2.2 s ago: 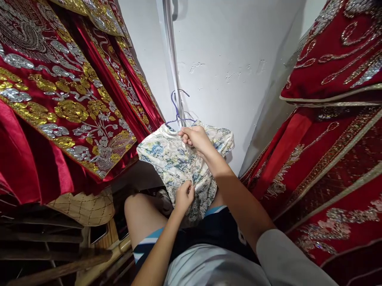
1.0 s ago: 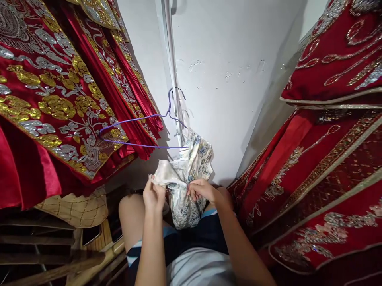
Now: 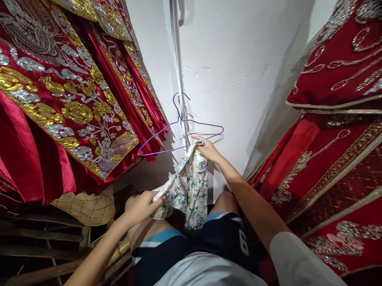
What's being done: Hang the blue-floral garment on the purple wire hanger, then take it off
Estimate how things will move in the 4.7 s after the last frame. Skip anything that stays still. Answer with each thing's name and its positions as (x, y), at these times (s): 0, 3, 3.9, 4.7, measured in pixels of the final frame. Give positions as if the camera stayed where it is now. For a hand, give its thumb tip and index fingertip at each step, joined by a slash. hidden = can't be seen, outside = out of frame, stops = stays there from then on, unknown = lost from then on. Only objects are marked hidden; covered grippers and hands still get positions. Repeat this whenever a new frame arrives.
blue-floral garment: (191, 184) (185, 170) (177, 172) (188, 165)
purple wire hanger: (181, 135) (189, 122) (184, 136) (184, 136)
right hand: (198, 147)/(192, 142) (243, 132)/(237, 139) (185, 182)/(187, 188) (189, 167)/(190, 175)

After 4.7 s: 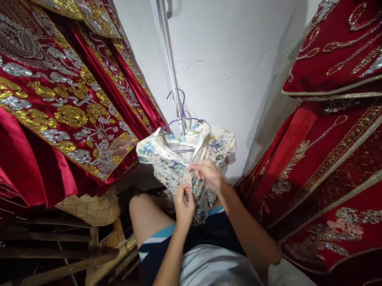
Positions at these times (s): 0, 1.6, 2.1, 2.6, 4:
blue-floral garment: (186, 163) (188, 164) (200, 189) (197, 198) (188, 175)
right hand: (187, 164)/(188, 172) (189, 165)/(190, 171) (207, 165)/(203, 170) (205, 149)/(206, 153) (216, 145)/(225, 150)

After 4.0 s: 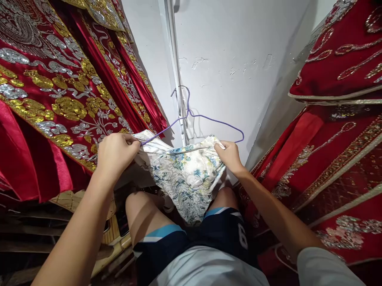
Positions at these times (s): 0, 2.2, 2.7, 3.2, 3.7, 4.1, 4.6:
blue-floral garment: (188, 175) (179, 208) (171, 163) (173, 170) (175, 169) (179, 164) (183, 162)
purple wire hanger: (190, 130) hidden hidden (180, 133) stops
right hand: (218, 146)/(227, 151) outside/(180, 198) (210, 200)/(198, 186) (193, 186)/(197, 188) (196, 184)/(195, 191) (194, 187)/(194, 193) (191, 187)/(192, 193)

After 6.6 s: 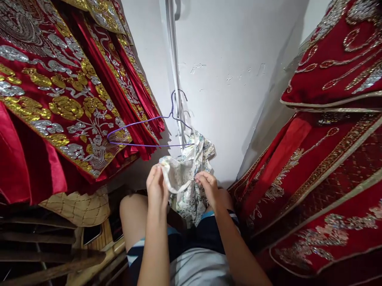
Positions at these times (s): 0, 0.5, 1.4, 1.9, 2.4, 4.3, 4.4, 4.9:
blue-floral garment: (188, 179) (191, 198) (184, 177) (185, 173) (179, 173) (177, 167) (178, 169) (171, 168)
purple wire hanger: (161, 132) (161, 132) (185, 133) (178, 131) (172, 122) (180, 120) (180, 126) (182, 131)
left hand: (161, 166)/(164, 168) (190, 180)/(191, 178) (159, 152)/(155, 154) (148, 133)/(149, 131) (161, 144)/(160, 146) (134, 170)/(144, 159) (151, 175)/(151, 167) (173, 187)/(166, 179)
right hand: (196, 176)/(195, 180) (193, 179)/(194, 178) (198, 156)/(202, 158) (217, 143)/(215, 140) (189, 148)/(186, 147) (224, 122)/(223, 130) (221, 127)/(218, 134) (188, 180)/(188, 188)

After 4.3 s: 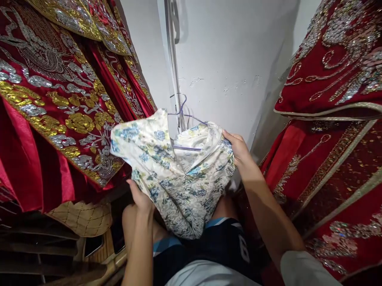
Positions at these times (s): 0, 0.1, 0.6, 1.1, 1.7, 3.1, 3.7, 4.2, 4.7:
blue-floral garment: (179, 175) (180, 177) (173, 176) (175, 176) (180, 171) (184, 168) (202, 185) (206, 213) (170, 190)
purple wire hanger: (181, 130) (181, 135) (174, 143) stops
left hand: (138, 178)/(148, 167) (154, 183)/(154, 175) (176, 195)/(169, 187) (176, 197)/(176, 193) (188, 199)/(185, 196) (133, 158)/(133, 164) (188, 181)/(191, 183) (196, 209)/(190, 219) (142, 182)/(140, 185)
right hand: (223, 132)/(222, 139) (220, 136)/(218, 143) (190, 187)/(191, 196) (183, 190)/(184, 194) (188, 197)/(187, 203) (190, 178)/(190, 185) (200, 176)/(191, 184) (208, 192)/(207, 189) (191, 152)/(188, 154)

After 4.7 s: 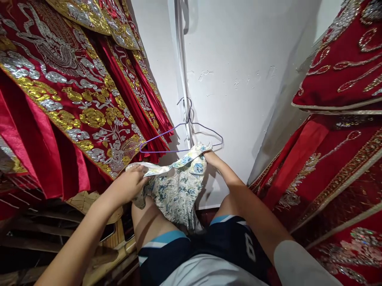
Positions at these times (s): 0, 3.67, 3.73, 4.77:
blue-floral garment: (177, 184) (179, 173) (177, 174) (193, 162)
right hand: (199, 148)/(195, 150) (204, 185)/(206, 194) (201, 186)/(202, 194) (193, 187)/(196, 193)

